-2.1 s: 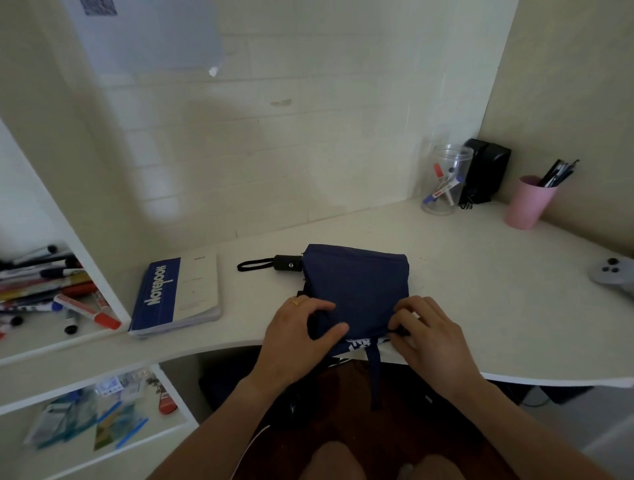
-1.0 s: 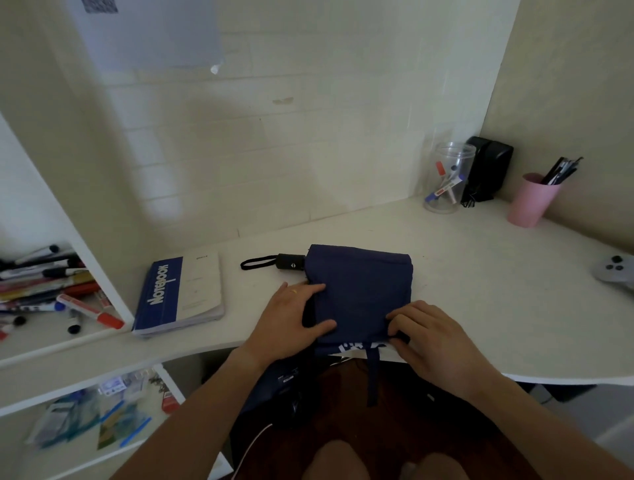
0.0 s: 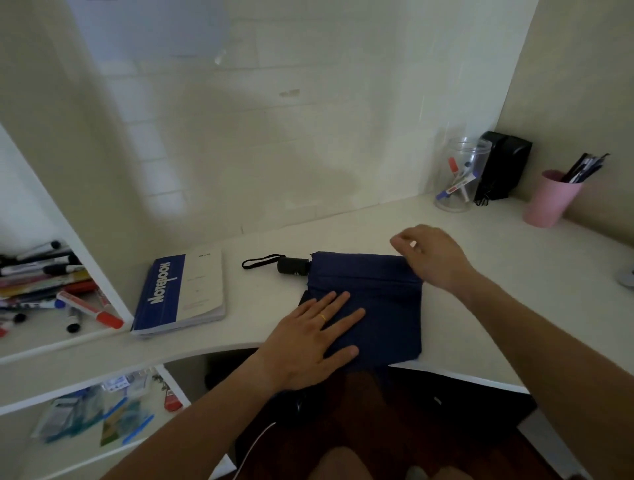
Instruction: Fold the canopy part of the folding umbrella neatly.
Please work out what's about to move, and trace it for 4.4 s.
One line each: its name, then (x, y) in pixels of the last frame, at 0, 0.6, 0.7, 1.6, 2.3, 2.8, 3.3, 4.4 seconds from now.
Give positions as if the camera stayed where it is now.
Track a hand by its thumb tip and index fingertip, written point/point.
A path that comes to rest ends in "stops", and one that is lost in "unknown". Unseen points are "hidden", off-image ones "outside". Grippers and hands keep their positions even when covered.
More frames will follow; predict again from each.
left hand: (356, 348)/(363, 305) (356, 332)/(362, 295) (354, 331)/(360, 294) (334, 315)/(330, 289) (349, 323)/(344, 305) (344, 326)/(355, 294) (344, 317)/(355, 287) (345, 318)/(333, 290)
right hand: (394, 238)/(397, 249) (388, 267)/(384, 251) (393, 285)/(386, 239) (413, 341)/(398, 331) (406, 335)/(409, 341) (375, 335)/(372, 294) (383, 252)/(382, 251) (394, 303)/(384, 283)

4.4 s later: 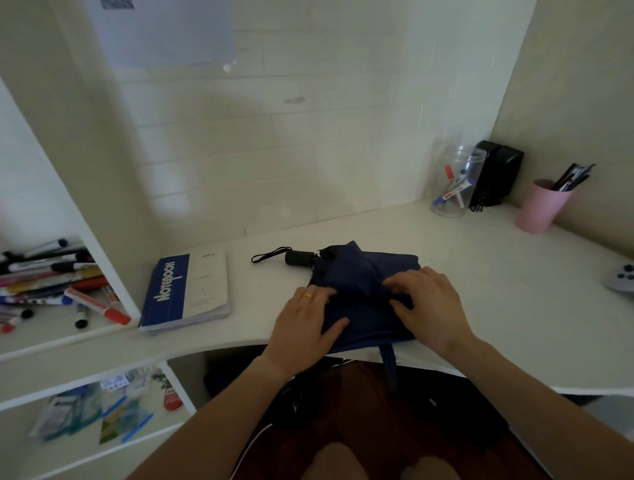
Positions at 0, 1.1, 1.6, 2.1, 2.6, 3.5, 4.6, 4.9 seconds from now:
navy blue folding umbrella: (364, 289) (367, 294) (370, 295) (367, 292) (367, 290) (366, 293) (373, 295) (377, 288)
left hand: (347, 316)/(336, 290) (333, 309)/(335, 292) (360, 300)/(353, 288) (362, 327)/(369, 294) (370, 313)/(367, 282) (369, 324)/(377, 302) (352, 285)/(352, 270) (357, 292)/(356, 269)
right hand: (394, 303)/(385, 284) (418, 324)/(409, 318) (423, 334)/(410, 336) (375, 317)/(373, 300) (380, 286)/(378, 269) (384, 280)/(384, 270) (396, 287)/(385, 264) (399, 286)/(394, 265)

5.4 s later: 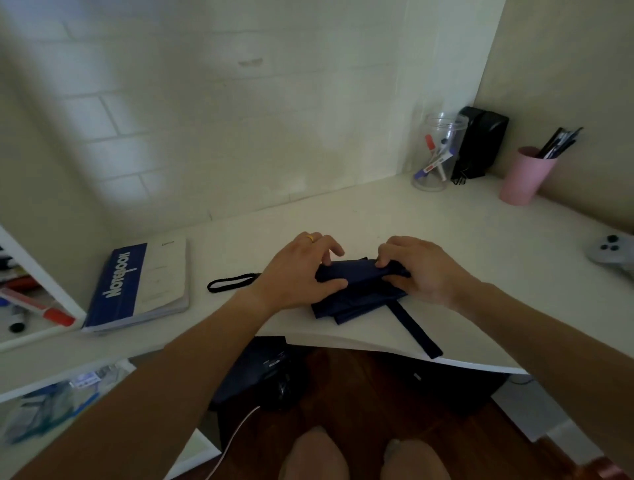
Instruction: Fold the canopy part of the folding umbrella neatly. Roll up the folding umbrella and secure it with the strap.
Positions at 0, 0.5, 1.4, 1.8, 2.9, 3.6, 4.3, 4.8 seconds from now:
navy blue folding umbrella: (357, 280) (360, 286) (379, 316) (379, 318) (370, 313) (373, 252) (365, 260) (373, 240)
left hand: (346, 280)/(341, 257) (347, 292)/(343, 274) (371, 317)/(367, 307) (380, 327)/(378, 299) (379, 320)/(379, 300) (386, 248)/(369, 252) (373, 121)/(364, 145) (432, 182)/(425, 189)
right hand: (389, 279)/(384, 267) (416, 365)/(417, 333) (410, 307)/(403, 304) (415, 334)/(413, 326) (397, 302)/(396, 279) (414, 298)/(431, 265) (389, 360)/(404, 294) (441, 318)/(396, 336)

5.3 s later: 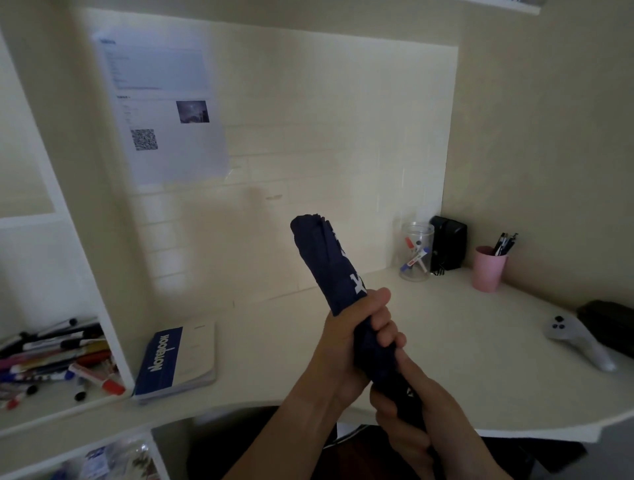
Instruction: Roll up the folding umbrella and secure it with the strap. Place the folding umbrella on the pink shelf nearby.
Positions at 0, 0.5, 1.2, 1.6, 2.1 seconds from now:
navy blue folding umbrella: (350, 302) (439, 319) outside outside outside
left hand: (396, 298)/(376, 318) (436, 368)/(416, 361) outside outside outside
right hand: (391, 347)/(382, 411) (412, 299)/(429, 300) outside outside outside

